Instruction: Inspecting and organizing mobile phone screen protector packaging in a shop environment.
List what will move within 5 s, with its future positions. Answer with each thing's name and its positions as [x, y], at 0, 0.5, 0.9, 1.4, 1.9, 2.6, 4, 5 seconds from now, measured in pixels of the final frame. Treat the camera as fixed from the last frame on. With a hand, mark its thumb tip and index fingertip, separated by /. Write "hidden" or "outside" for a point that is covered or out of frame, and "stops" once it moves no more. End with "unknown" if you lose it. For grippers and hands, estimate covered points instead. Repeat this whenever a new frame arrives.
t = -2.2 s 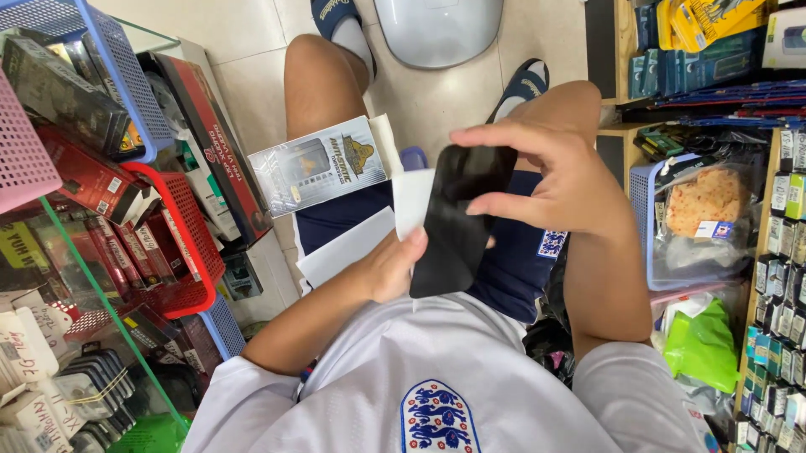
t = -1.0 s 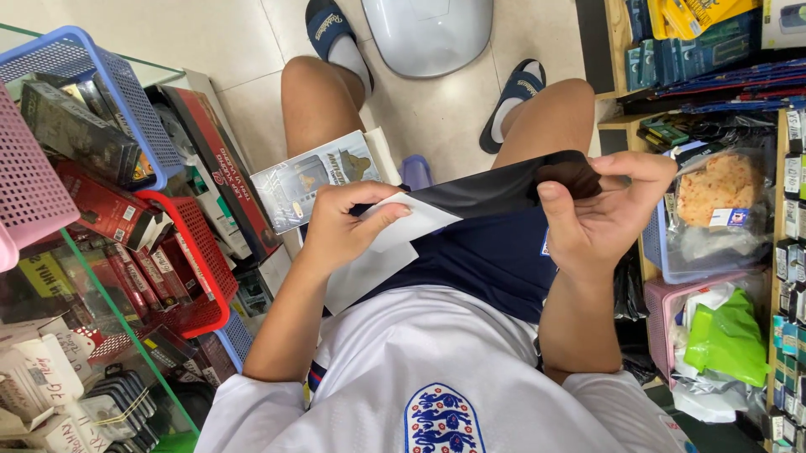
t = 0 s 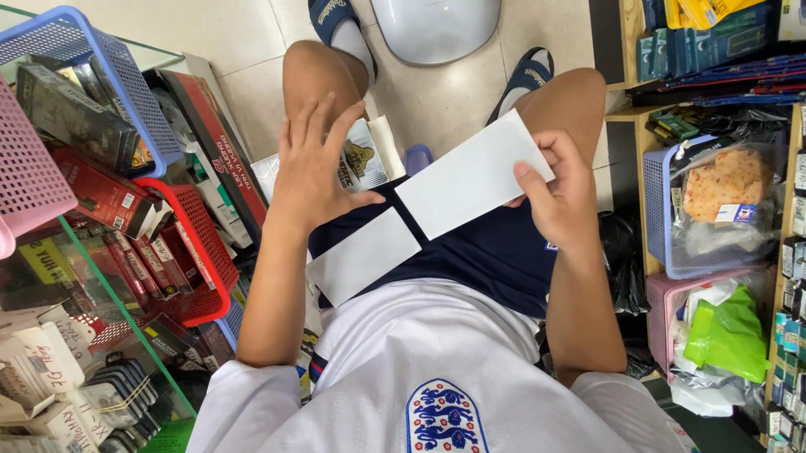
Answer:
silver screen protector box: [346, 161] [347, 166] [354, 168] [346, 160] [350, 162] [354, 163] [328, 179] [328, 179]
white paper sleeve: [474, 174] [470, 157] [479, 167] [485, 175] [478, 190] [496, 192] hidden hidden
white paper sleeve: [363, 255] [363, 255] [363, 255] [363, 255] [363, 255] [363, 255] [382, 232] [452, 223]
left hand: [381, 192]/[360, 110] [376, 202]/[374, 141] [384, 206]/[385, 148] [384, 198]/[395, 115] [390, 209]/[421, 135] [392, 211]/[420, 132] [397, 185]/[361, 110] [463, 263]/[463, 246]
right hand: [518, 160]/[521, 147] [504, 205]/[534, 175] [511, 215]/[545, 187] [523, 210]/[547, 182] [519, 201]/[541, 189] [540, 211]/[564, 199] [423, 215]/[422, 209] [476, 198]/[490, 190]

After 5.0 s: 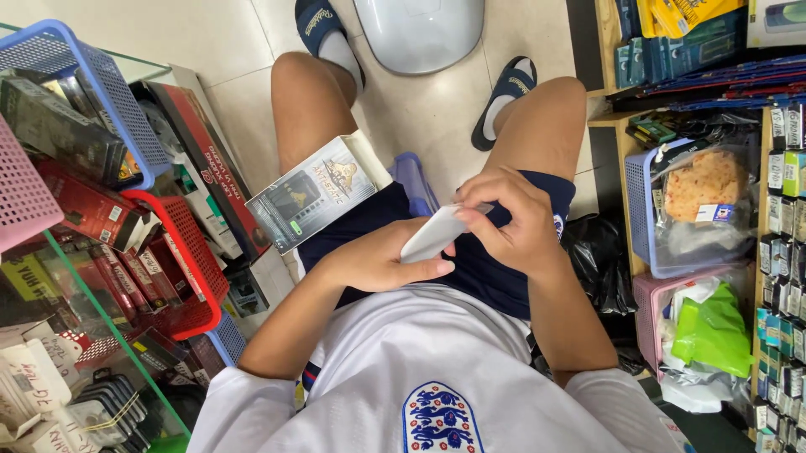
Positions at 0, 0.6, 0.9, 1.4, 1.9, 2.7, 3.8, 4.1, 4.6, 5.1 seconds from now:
white paper sleeve: [436, 233] [439, 239] [437, 244] [399, 207] [400, 226] hidden [390, 174] [403, 189] [437, 213] [436, 219]
black glass screen protector: hidden hidden hidden [600, 214] [438, 239] [404, 172] [428, 196] [434, 200] [569, 204] [535, 184]
left hand: [448, 271]/[449, 255] [445, 278]/[468, 248] [446, 275]/[453, 260] [414, 226]/[439, 213] [398, 245]/[464, 218] [355, 175]/[428, 158] [390, 186]/[446, 198] [400, 203]/[438, 206] [422, 219]/[425, 210] [426, 216]/[425, 200]
right hand: [459, 208]/[471, 201] [471, 222]/[470, 214] [467, 242]/[466, 231] [684, 188]/[649, 176] [469, 169]/[468, 172] [404, 311]/[376, 262] [476, 201]/[414, 153] [454, 177]/[444, 146] [602, 202]/[621, 173] [578, 189]/[609, 167]

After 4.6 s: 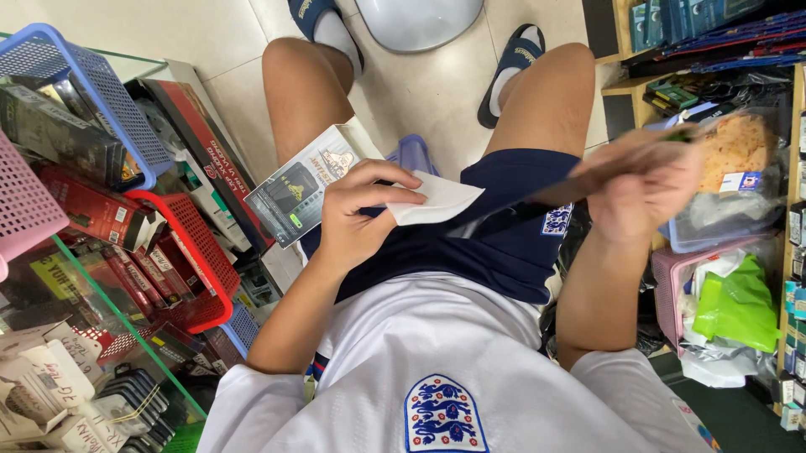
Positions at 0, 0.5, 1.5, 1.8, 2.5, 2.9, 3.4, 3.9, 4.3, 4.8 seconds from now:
silver screen protector box: [304, 182] [304, 182] [304, 182] [304, 182] [320, 193] [328, 205] [333, 205] [348, 200] [372, 206] [367, 193]
white paper sleeve: [433, 200] [433, 207] [322, 235] [358, 234] [460, 152] [443, 178] [464, 203] [427, 203] hidden hidden
black glass screen protector: [573, 186] [536, 165] hidden hidden hidden hidden hidden hidden hidden hidden
left hand: [415, 207]/[419, 198] [421, 204]/[420, 186] [318, 240]/[312, 220] [331, 257]/[324, 239] [349, 225]/[325, 164] [350, 233]/[329, 169] [357, 230]/[340, 160] [370, 226]/[366, 174] [380, 229]/[341, 168] [380, 235]/[365, 173]
right hand: [609, 183]/[631, 150] [582, 170]/[618, 144] [359, 241]/[343, 209] [360, 222]/[349, 203] [485, 169]/[499, 149] [469, 201]/[491, 180] [485, 215]/[505, 201] [460, 236]/[482, 153] [421, 242]/[432, 195] [405, 225]/[398, 183]

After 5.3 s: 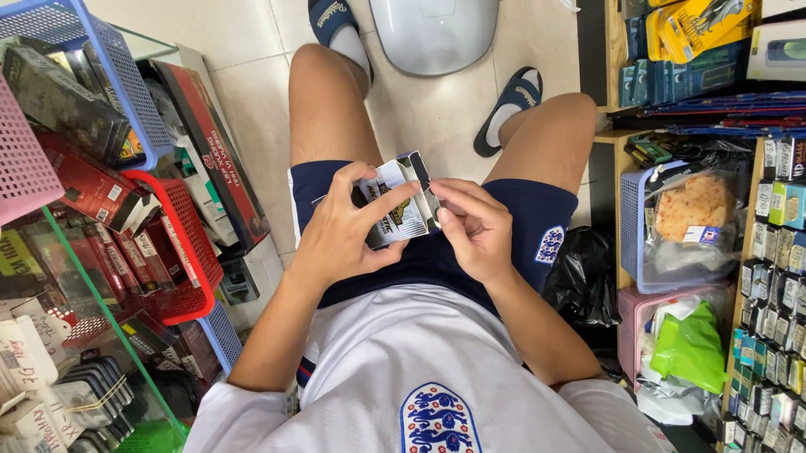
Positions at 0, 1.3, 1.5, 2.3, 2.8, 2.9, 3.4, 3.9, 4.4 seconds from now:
silver screen protector box: [394, 199] [388, 200] [384, 199] [469, 240] [706, 199] [727, 214] [751, 208] [717, 212] [721, 217]
left hand: [399, 243]/[411, 188] [403, 238]/[401, 189] [403, 235]/[385, 183] [445, 276]/[488, 171] [588, 239]/[617, 202] [595, 270]/[629, 245] [586, 316]/[615, 302] [586, 317]/[611, 308] [587, 314]/[609, 307]
right hand: [441, 209]/[433, 185] [418, 239]/[411, 191] [407, 247]/[406, 191] [524, 239]/[496, 209] [669, 248]/[672, 246] [680, 241]/[686, 244] [701, 221]/[709, 226] [696, 231]/[689, 236] [691, 236]/[682, 240]

